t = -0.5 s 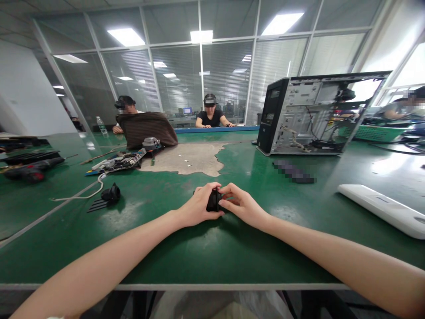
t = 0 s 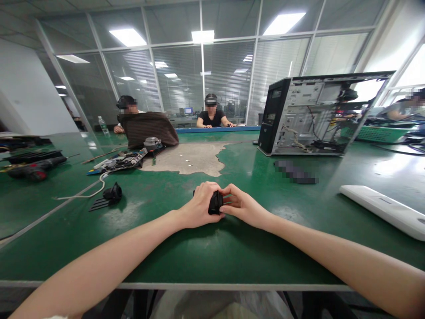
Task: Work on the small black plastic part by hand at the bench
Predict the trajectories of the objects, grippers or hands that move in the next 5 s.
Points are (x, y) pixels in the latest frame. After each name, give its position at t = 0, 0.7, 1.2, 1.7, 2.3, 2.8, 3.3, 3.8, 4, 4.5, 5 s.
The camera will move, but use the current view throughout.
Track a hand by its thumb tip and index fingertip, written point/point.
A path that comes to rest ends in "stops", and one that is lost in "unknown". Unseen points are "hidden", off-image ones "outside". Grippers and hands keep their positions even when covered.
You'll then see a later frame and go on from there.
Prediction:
right hand: (221, 209)/(221, 198) (222, 206)/(222, 198) (220, 208)/(224, 197) (219, 199)/(220, 194) (220, 205)/(221, 195) (220, 204)/(222, 196) (220, 197)/(219, 194) stops

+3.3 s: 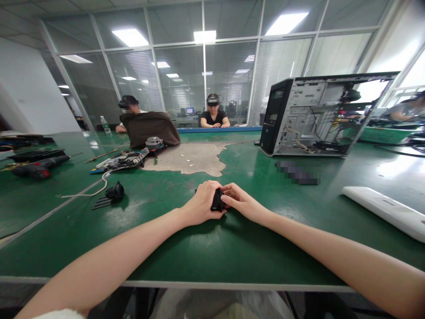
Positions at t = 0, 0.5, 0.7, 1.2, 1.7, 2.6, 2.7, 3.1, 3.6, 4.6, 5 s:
right hand: (221, 197)/(221, 194) (221, 197)/(223, 194) (221, 199)/(222, 194) (221, 199)/(223, 194) (221, 198)/(224, 195) (221, 207)/(225, 196) (221, 204)/(225, 195) (221, 206)/(224, 195) (221, 204)/(223, 195) (220, 200)/(223, 194) (221, 198)/(224, 194)

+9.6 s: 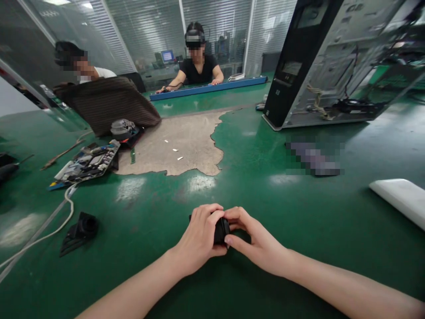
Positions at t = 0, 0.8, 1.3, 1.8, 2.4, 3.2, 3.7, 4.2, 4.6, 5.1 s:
small black plastic part: (220, 231) (221, 232) (219, 248) (218, 242) stops
left hand: (219, 236)/(226, 212) (218, 246)/(224, 217) (225, 250)/(225, 228) (224, 248)/(223, 225) (227, 251)/(227, 227) (226, 250)/(227, 225) (224, 251)/(226, 227) stops
right hand: (227, 237)/(222, 222) (228, 242)/(219, 223) (225, 251)/(224, 239) (224, 253)/(221, 234) (228, 258)/(225, 237) (227, 249)/(227, 237) (227, 254)/(226, 240) (228, 255)/(225, 242) stops

